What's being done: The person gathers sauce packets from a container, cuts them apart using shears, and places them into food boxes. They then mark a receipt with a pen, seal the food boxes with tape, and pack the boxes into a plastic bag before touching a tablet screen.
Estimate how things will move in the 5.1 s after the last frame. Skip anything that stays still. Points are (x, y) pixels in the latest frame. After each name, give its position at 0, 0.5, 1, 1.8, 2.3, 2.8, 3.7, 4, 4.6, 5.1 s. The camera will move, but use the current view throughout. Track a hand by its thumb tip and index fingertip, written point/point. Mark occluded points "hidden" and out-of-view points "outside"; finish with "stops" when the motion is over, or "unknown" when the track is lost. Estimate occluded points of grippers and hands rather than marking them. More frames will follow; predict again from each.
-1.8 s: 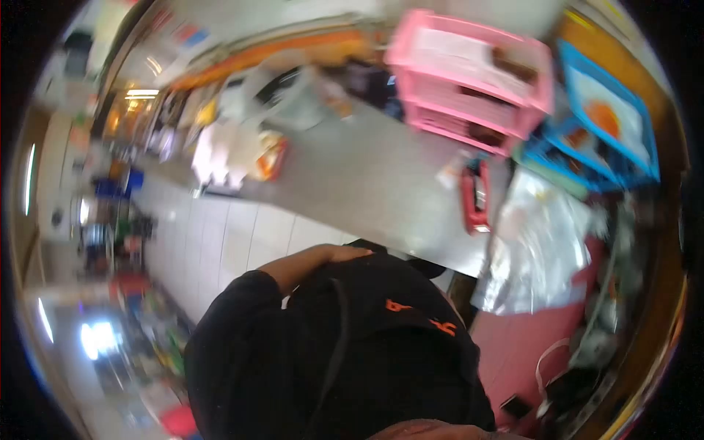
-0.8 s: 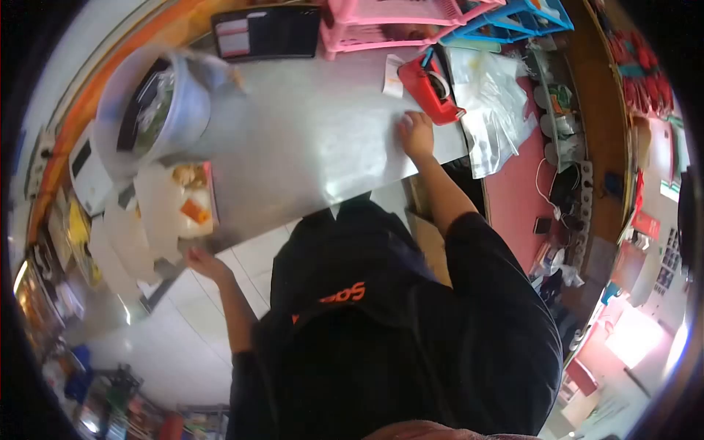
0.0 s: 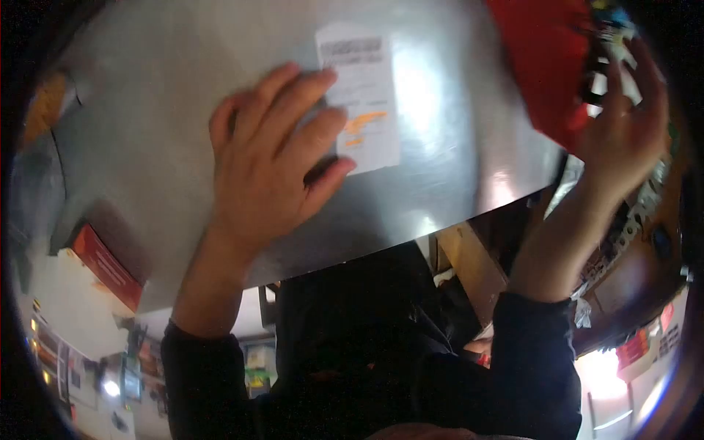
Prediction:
white paper receipt: (359, 99) (362, 125) (365, 118) (364, 116) (365, 113) (372, 109) (390, 115) (479, 80) (487, 73) (487, 73)
black pen: hidden hidden hidden (406, 161) (410, 177) (467, 189) hidden hidden hidden hidden
red cardboard food box: (99, 273) (99, 273) (99, 273) (99, 273) (99, 273) (99, 273) (99, 273) (99, 273) (108, 252) (183, 266)
left hand: (337, 162)/(331, 112) (337, 181)/(312, 126) (345, 178)/(324, 124) (340, 167)/(306, 110) (340, 164)/(305, 106) (358, 150)/(340, 95) (361, 180)/(377, 110) (468, 116)/(502, 56) (131, 279)/(132, 273) (143, 310)/(124, 300)
right hand: (597, 62)/(610, 50) outside/(579, 9) (590, 6)/(589, 18) (386, 157)/(408, 152) (383, 182)/(408, 176) (424, 187)/(455, 186) (594, 144)/(632, 90) (582, 148)/(607, 90) (459, 286)/(501, 272) (222, 365)/(171, 361)

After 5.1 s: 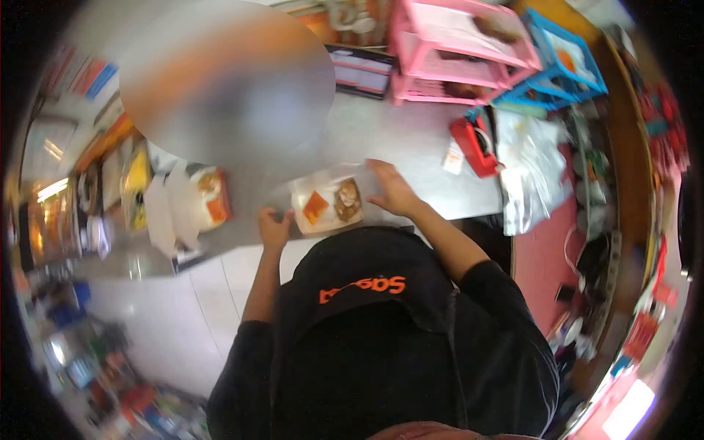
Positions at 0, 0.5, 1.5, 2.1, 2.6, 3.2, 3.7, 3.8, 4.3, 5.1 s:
red cardboard food box: (329, 202) (347, 187) (336, 192) (306, 184) (309, 199) (297, 198) (297, 198) (298, 198) (248, 174) (302, 177)
left hand: (285, 212)/(273, 204) (316, 152)/(323, 152) (315, 200)/(308, 179) (297, 221)/(283, 201) (290, 231)/(270, 219) (292, 231)/(267, 223) (293, 231)/(266, 222) (293, 232)/(266, 222) (295, 231)/(266, 219) (288, 215)/(289, 191)
right hand: (372, 190)/(373, 167) (377, 159)/(379, 152) (365, 195)/(360, 179) (331, 216)/(324, 172) (321, 125)/(328, 104) (310, 109)/(321, 84) (311, 109)/(327, 81) (311, 107)/(327, 82) (299, 131)/(295, 127) (315, 200)/(297, 176)

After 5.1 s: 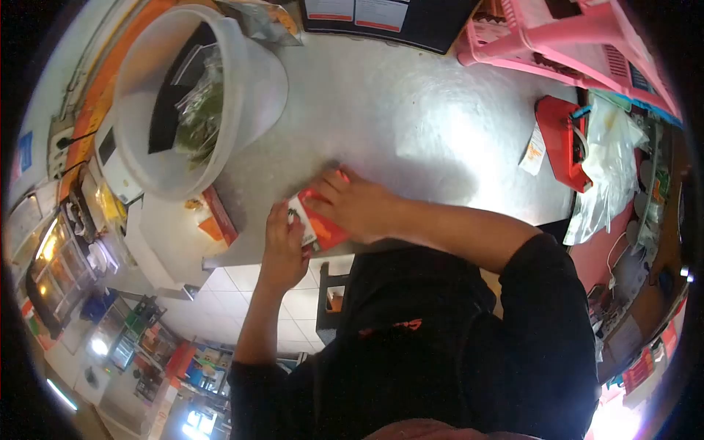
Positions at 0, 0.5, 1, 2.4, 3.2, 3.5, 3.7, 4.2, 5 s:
red cardboard food box: (321, 218) (324, 206) (428, 169) (445, 162) (500, 109) stops
red cardboard food box: (207, 220) (207, 220) (207, 220) (207, 220) (225, 238) (315, 239) (358, 235) (372, 201) (377, 220)
left hand: (307, 247)/(303, 220) (336, 235)/(331, 203) (428, 214)/(438, 183) (445, 212)/(452, 188) (231, 272)/(224, 266) (268, 257)/(251, 250) (294, 233)/(277, 220) (318, 191)/(309, 172) (343, 236)/(330, 206)
right hand: (343, 228)/(311, 197) (344, 221)/(332, 179) (579, 162)/(580, 169) (473, 207)/(518, 179) (467, 203)/(487, 178) (376, 232)/(374, 199) (397, 193)/(394, 186) (409, 178)/(411, 155) (411, 237)/(419, 200)

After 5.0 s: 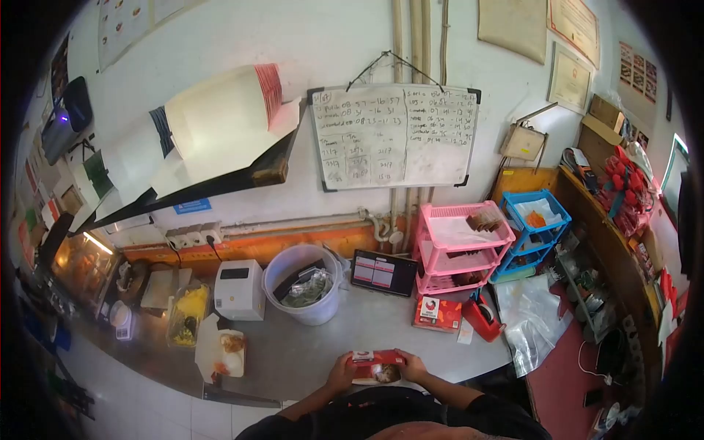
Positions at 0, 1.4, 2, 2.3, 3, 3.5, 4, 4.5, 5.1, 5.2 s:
red cardboard food box: (375, 367) (374, 369) (394, 352) (406, 349) (414, 349) (417, 359) (445, 312) stops
red cardboard food box: (227, 352) (227, 352) (227, 352) (227, 352) (227, 352) (227, 352) (227, 352) (227, 353) (261, 374) (285, 376)
left hand: (357, 368)/(352, 354) (370, 387)/(371, 361) (404, 367)/(393, 343) (421, 367)/(408, 343) (433, 359)/(415, 339) (430, 361)/(415, 339) (442, 324)/(452, 303) (250, 368)/(239, 377) (246, 390)/(245, 388) (264, 388)/(263, 387)
right hand: (393, 364)/(397, 349) (389, 386)/(384, 352) (492, 322)/(496, 316) (495, 319)/(497, 323) (466, 348)/(465, 350) (429, 360)/(428, 351) (466, 368)/(467, 362) (447, 371)/(448, 366) (412, 385)/(411, 379) (407, 385)/(407, 379)

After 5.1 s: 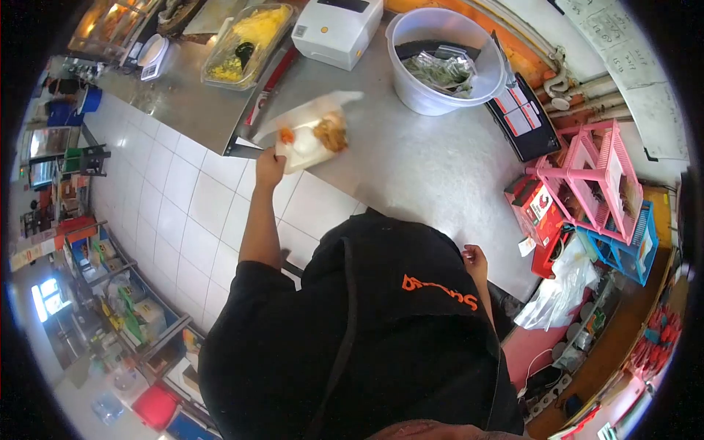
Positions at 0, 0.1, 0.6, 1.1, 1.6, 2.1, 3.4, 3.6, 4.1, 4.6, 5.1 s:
red cardboard food box: (311, 137) (342, 153) (443, 178) (441, 182) (446, 180) (451, 181) (440, 195) (441, 196) (443, 197) (453, 197) (496, 219)
left hand: (284, 155)/(283, 152) (309, 162)/(308, 159) (409, 175)/(405, 163) (413, 173)/(409, 166) (433, 144)/(435, 129) (448, 146)/(451, 139) (415, 202)/(423, 175) (410, 202)/(431, 173) (418, 206)/(443, 185) (446, 218)/(466, 196) (490, 242)/(509, 217)
right hand: (462, 254)/(466, 246) (459, 251)/(462, 244) (462, 209)/(463, 205) (459, 212)/(458, 209) (488, 187)/(495, 185) (486, 182)/(489, 176) (435, 231)/(471, 201) (444, 232)/(470, 192) (441, 223)/(459, 184) (504, 230)/(531, 223) (554, 265)/(551, 269)

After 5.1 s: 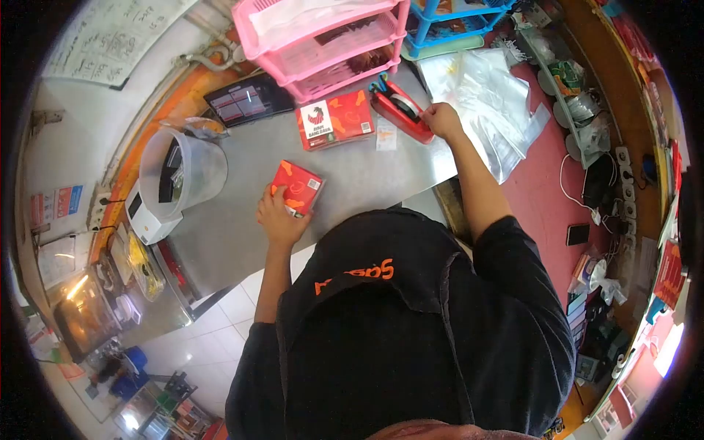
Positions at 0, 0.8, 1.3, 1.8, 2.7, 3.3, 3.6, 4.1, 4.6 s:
white paper receipt: (386, 135) (386, 135) (386, 135) (386, 135) (361, 187) (310, 119) (306, 123) (314, 124) (320, 117)
red cardboard food box: (294, 190) (350, 126) (334, 145) (322, 115) stops
left hand: (308, 211)/(284, 185) (375, 151)/(351, 115) (345, 160)/(324, 120) (407, 172)/(410, 136) (365, 193)/(358, 168) (319, 130)/(307, 108) (312, 132)/(292, 107) (313, 129)/(293, 99) (258, 127)/(239, 118)
right hand: (423, 116)/(429, 121) (374, 150)/(393, 146) (414, 143)/(425, 127) (418, 139)/(426, 109) (419, 116)/(423, 120) (442, 138)/(443, 141) (444, 137)/(445, 139) (297, 118)/(312, 102) (359, 109)/(369, 108)

